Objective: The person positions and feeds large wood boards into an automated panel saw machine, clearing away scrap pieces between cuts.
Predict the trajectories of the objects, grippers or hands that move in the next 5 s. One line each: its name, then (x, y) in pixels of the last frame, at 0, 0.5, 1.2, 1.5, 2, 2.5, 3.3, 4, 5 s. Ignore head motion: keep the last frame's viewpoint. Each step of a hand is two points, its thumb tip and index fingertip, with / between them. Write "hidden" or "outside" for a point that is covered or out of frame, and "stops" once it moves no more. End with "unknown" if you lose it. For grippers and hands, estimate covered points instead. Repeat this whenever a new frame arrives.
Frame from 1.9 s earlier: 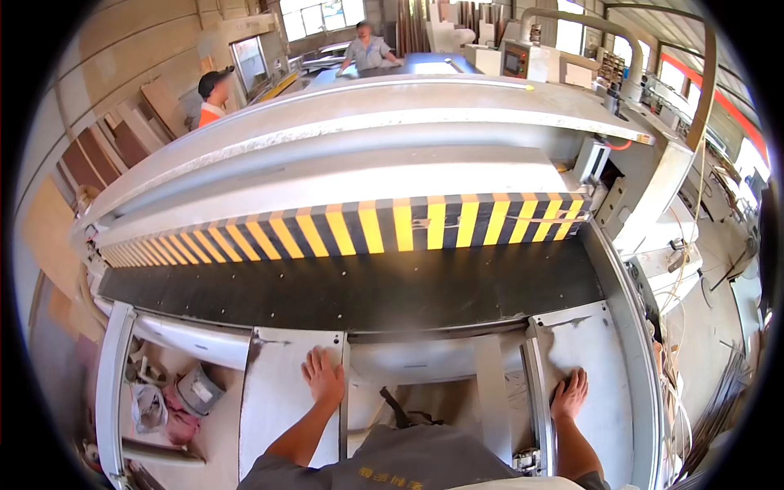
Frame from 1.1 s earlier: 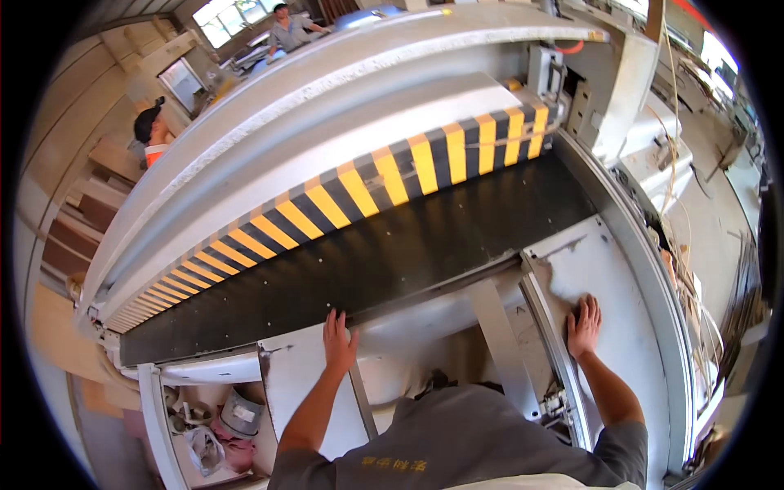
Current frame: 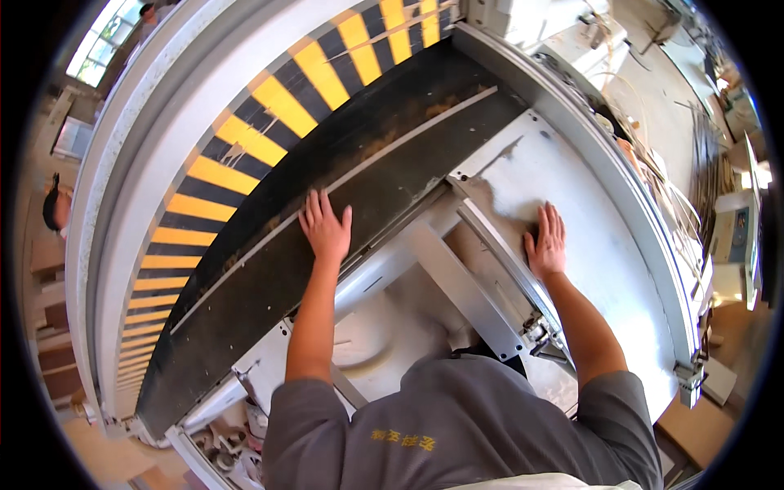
long thin dark wood offcut strip: (326, 192) (409, 315) (464, 297) (712, 281) hidden hidden hidden hidden hidden
left hand: (348, 208)/(324, 190) (383, 335)/(369, 325) unknown
right hand: (530, 234)/(543, 207) (523, 236)/(529, 219) (569, 383)/(575, 368) (633, 361)/(627, 361) (737, 277)/(752, 282) (630, 289)/(646, 277) (572, 253)/(596, 241) (569, 251)/(590, 239) (560, 267)/(583, 246)

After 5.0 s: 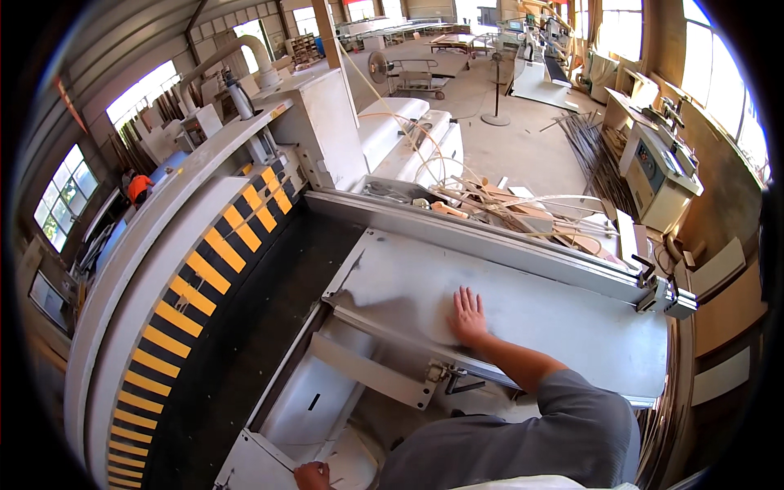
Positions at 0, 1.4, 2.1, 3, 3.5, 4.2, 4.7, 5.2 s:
left hand: (328, 465)/(325, 466) (323, 468)/(321, 470) (316, 461)/(310, 464) (327, 455)/(316, 453) (323, 463)/(316, 462) (329, 459)/(325, 461) (325, 454)/(317, 453) (329, 458)/(320, 455)
right hand: (447, 317)/(458, 291) (383, 252)/(398, 233) (578, 316)/(592, 300) (675, 371)/(673, 380) (675, 375)/(681, 383) (645, 355)/(659, 356) (632, 347)/(649, 346) (628, 348)/(644, 340)

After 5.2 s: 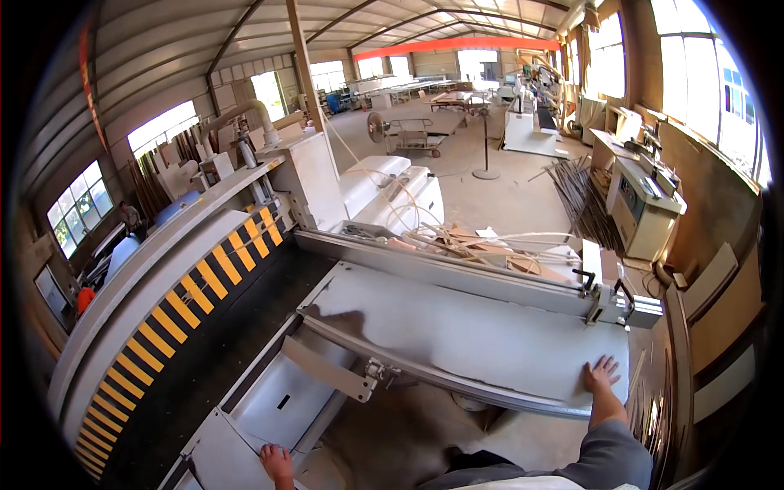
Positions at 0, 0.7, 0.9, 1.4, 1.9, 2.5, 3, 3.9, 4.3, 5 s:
left hand: (288, 448)/(281, 445) outside outside outside unknown
right hand: (590, 365)/(611, 357) (578, 380)/(585, 357) (579, 389)/(582, 365) (584, 385)/(584, 364) (546, 459)/(546, 438) outside outside outside outside outside

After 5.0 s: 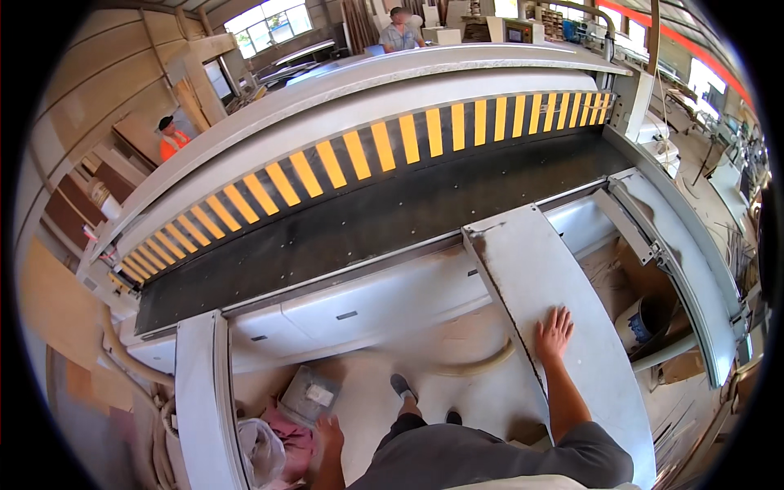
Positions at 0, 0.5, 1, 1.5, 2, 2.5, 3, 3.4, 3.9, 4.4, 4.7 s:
left hand: (338, 414)/(328, 408) (341, 275)/(331, 260) (350, 255)/(341, 241) (346, 255)/(337, 241) (345, 255)/(336, 241) (345, 256)/(337, 243) stops
right hand: (543, 325)/(561, 309) (558, 327)/(580, 319) (552, 280)/(575, 277) (550, 276)/(573, 273) (550, 274)/(572, 272) unknown

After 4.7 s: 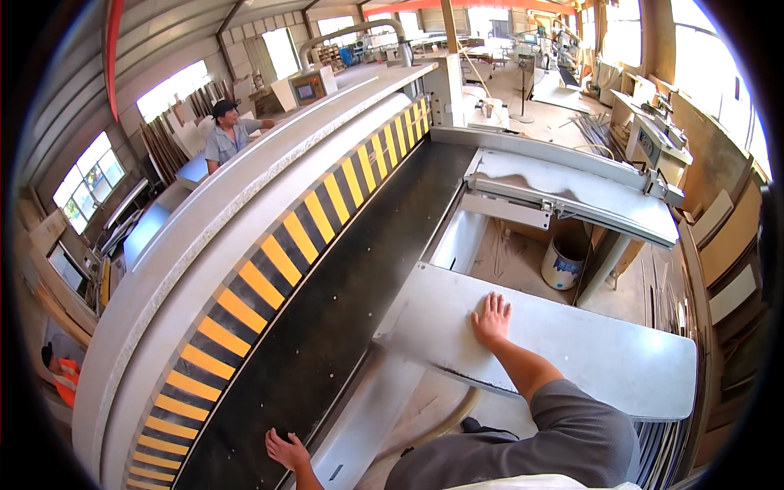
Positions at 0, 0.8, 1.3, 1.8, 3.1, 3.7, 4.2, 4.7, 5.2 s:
left hand: (290, 436)/(273, 430) (290, 430)/(276, 429) (298, 428)/(277, 428) (299, 428)/(278, 428) (299, 428)/(287, 423) (299, 427)/(288, 423) (298, 428)/(287, 423) (294, 432)/(286, 428) (293, 432)/(285, 429)
right hand: (475, 313)/(490, 294) (475, 316)/(491, 296) (470, 318)/(489, 296) (471, 316)/(489, 294) (487, 302)/(501, 285) (487, 304)/(500, 287) (486, 309)/(499, 291) (480, 314)/(496, 295) unknown

